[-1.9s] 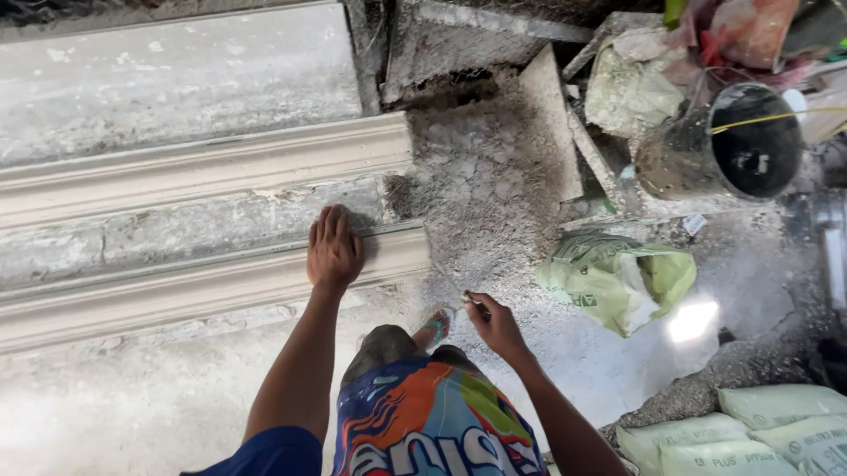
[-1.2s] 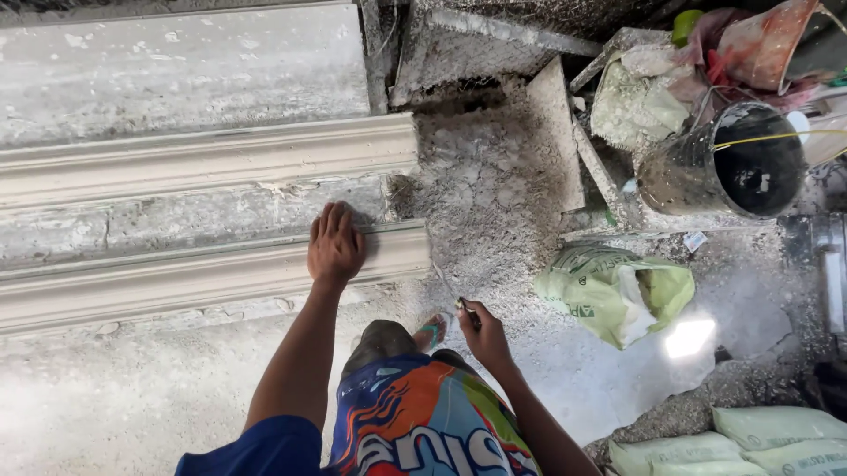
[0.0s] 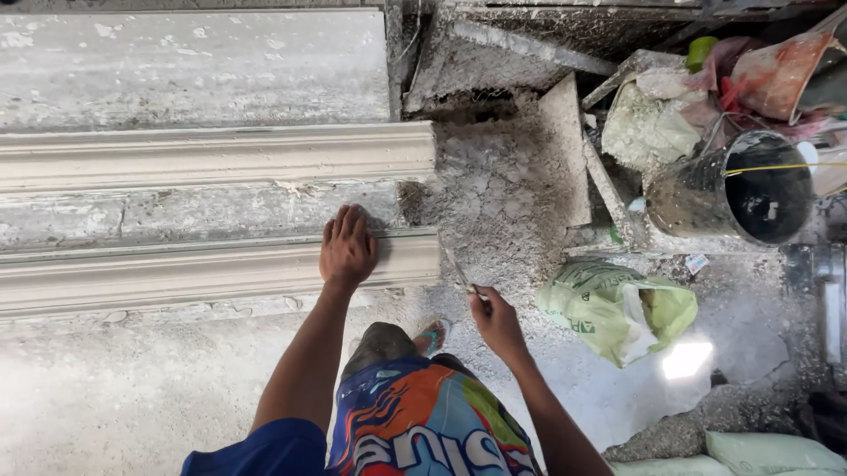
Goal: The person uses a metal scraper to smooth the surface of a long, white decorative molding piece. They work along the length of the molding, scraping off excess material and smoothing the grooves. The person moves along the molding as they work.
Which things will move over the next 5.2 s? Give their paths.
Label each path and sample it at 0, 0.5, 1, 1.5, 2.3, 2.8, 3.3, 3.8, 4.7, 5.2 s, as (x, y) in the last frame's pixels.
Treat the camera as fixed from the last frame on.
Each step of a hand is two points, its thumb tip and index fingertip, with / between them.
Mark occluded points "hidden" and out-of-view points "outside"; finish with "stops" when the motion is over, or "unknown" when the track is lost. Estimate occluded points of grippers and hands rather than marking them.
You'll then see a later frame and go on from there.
metal scraper: (466, 283) (462, 277) (471, 271) (459, 262) (471, 254) (448, 204) (455, 219) (443, 211) (446, 207) (447, 180)
left hand: (368, 236)/(364, 217) (368, 235)/(364, 217) (366, 234)/(361, 217) (368, 235)/(364, 215) (371, 228)/(367, 198) (365, 170)/(355, 136) (360, 172)/(354, 148) (364, 174)/(358, 152) stops
right hand: (472, 298)/(470, 293) (465, 291)/(466, 287) (475, 284)/(475, 282) (463, 274)/(462, 272) (478, 265)/(474, 265) (449, 213)/(451, 214) (460, 230)/(459, 230) (445, 223)/(446, 223) (448, 218)/(451, 220) (450, 189)/(453, 190)

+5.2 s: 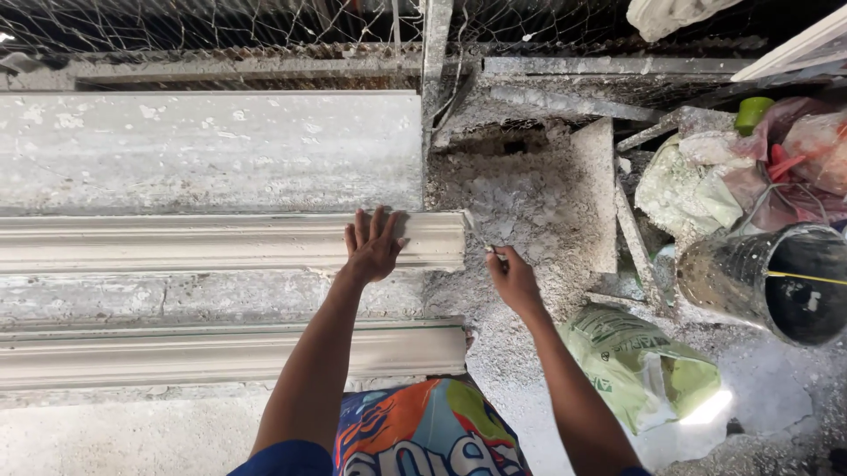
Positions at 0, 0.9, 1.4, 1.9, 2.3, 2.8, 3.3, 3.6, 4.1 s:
metal scraper: (486, 246) (489, 259) (491, 278) (504, 238) (517, 341) (507, 457) (468, 438) (422, 410) (349, 337)
left hand: (404, 237)/(397, 212) (404, 234)/(399, 208) (405, 228)/(398, 203) (413, 227)/(405, 200) (416, 223)/(409, 194) (428, 413)/(442, 416) (451, 475)/(456, 455) (402, 433)/(408, 416) (332, 358)/(340, 336)
right hand: (489, 257)/(490, 255) (489, 266)/(487, 265) (491, 286)/(492, 281) (498, 258)/(497, 258) (514, 347)/(510, 359) (503, 462)/outside (455, 458)/(440, 459) (409, 431)/(402, 429) (430, 328)/(451, 324)

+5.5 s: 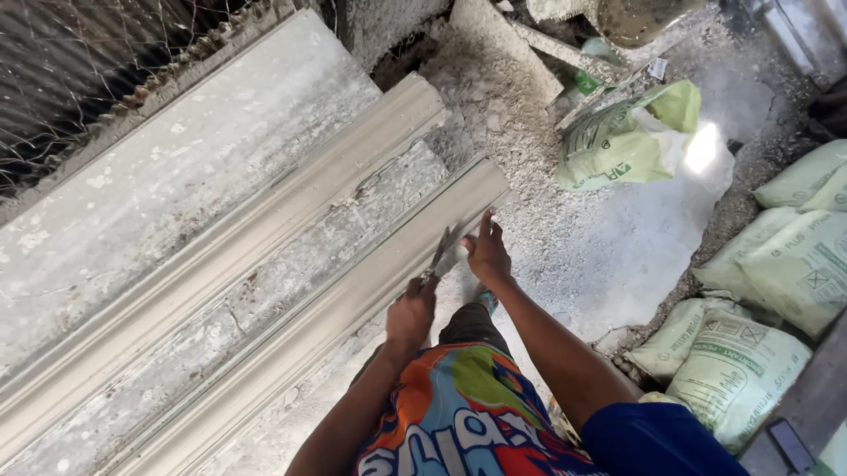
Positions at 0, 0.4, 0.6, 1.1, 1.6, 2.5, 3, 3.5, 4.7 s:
metal scraper: (434, 264) (448, 254) (442, 255) (451, 250) (441, 250) (441, 255) (463, 244) (462, 240) (443, 246)
left hand: (431, 296)/(437, 283) (444, 285)/(451, 272) (436, 291)/(443, 279) (442, 284)/(447, 265) (436, 282)/(443, 269) (436, 288)/(441, 272) (457, 279)/(465, 265) (457, 271)/(465, 257) (439, 281)/(447, 258)
right hand: (465, 238)/(491, 210) (466, 240)/(491, 215) (469, 238)/(493, 214) (470, 248)/(493, 220) (479, 228)/(504, 195) (489, 224)/(495, 208) (492, 225)/(497, 212) (493, 220)/(497, 211) (512, 215)/(513, 199)

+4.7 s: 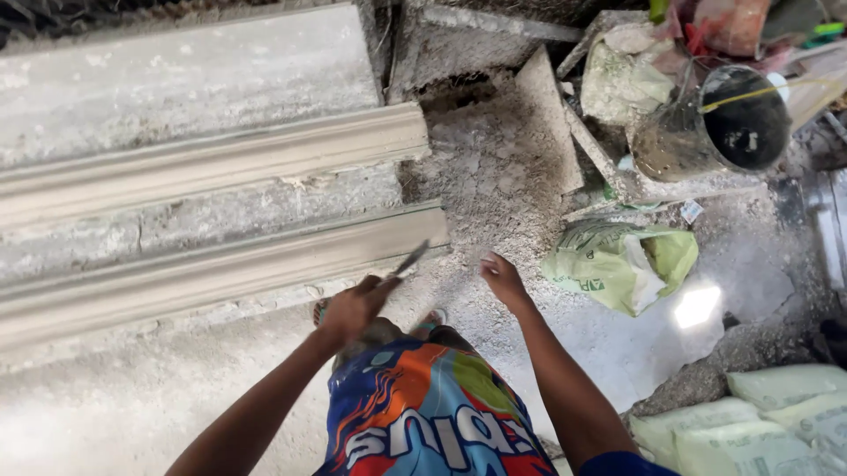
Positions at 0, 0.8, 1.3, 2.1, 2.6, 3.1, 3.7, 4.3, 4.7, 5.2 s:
metal scraper: (402, 266) (210, 419) (242, 469) (386, 326) (385, 323) (386, 318) (365, 327) (302, 337) (300, 340) (295, 341)
left hand: (383, 296)/(401, 278) (238, 436)/(209, 426) (275, 474)/(241, 475) (433, 332)/(396, 334) (425, 327)/(394, 331) (432, 320)/(400, 324) (398, 324)/(376, 332) (335, 337)/(313, 345) stops
right hand: (480, 268)/(489, 254) (456, 284)/(456, 270) (382, 292)/(383, 287) (387, 300)/(363, 297) (392, 297)/(369, 297) (390, 298)/(367, 297) (393, 294)/(372, 288) (403, 290)/(379, 286) (405, 295)/(380, 291) (323, 317)/(300, 318)

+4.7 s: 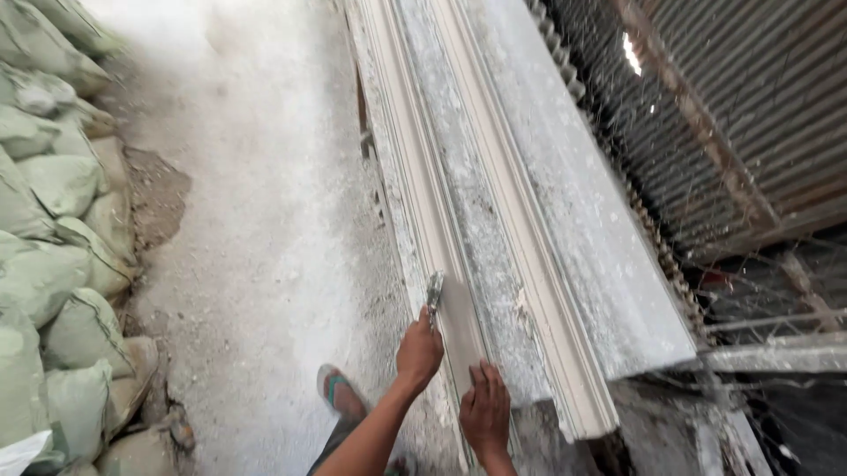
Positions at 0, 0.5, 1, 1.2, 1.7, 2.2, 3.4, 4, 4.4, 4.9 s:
metal scraper: (433, 300) (430, 296) (421, 264) (416, 248) (408, 218) (407, 218) (400, 210) (391, 172) (394, 170) (385, 143)
left hand: (435, 329)/(423, 308) (433, 333)/(424, 310) (422, 290)/(412, 271) (423, 276)/(408, 256) (409, 243)/(401, 224) (408, 241)/(398, 225) (397, 237)/(397, 216) (388, 197)/(389, 180) (393, 197)/(395, 177) (391, 176)/(384, 149)
right hand: (472, 391)/(475, 367) (449, 317)/(448, 298) (431, 276)/(442, 260) (430, 284)/(442, 264) (429, 284)/(440, 261) (427, 285)/(438, 262) (421, 293)/(435, 270) (421, 294)/(433, 273) (400, 187)/(406, 170) (395, 181)/(403, 162)

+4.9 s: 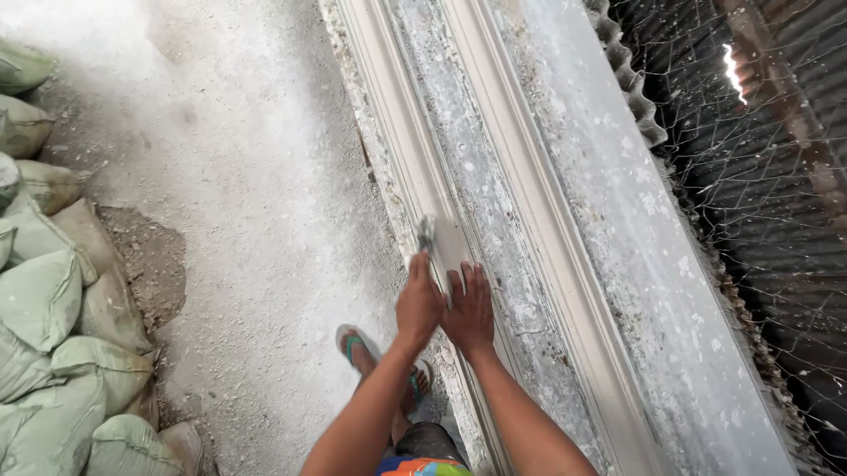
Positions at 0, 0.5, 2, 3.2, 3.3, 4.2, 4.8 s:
metal scraper: (425, 245) (422, 243) (387, 148) (387, 147) (388, 148) (379, 120) (364, 80)
left hand: (440, 292)/(426, 253) (424, 289)/(421, 254) (388, 185)/(388, 159) (391, 184)/(382, 157) (393, 182)/(386, 159) (390, 153)/(381, 128) (362, 114)/(362, 86)
right hand: (445, 295)/(453, 272) (445, 285)/(450, 261) (426, 217)/(427, 198) (397, 167)/(414, 139) (398, 172)/(412, 136) (393, 161)/(408, 132) (392, 156)/(407, 127)

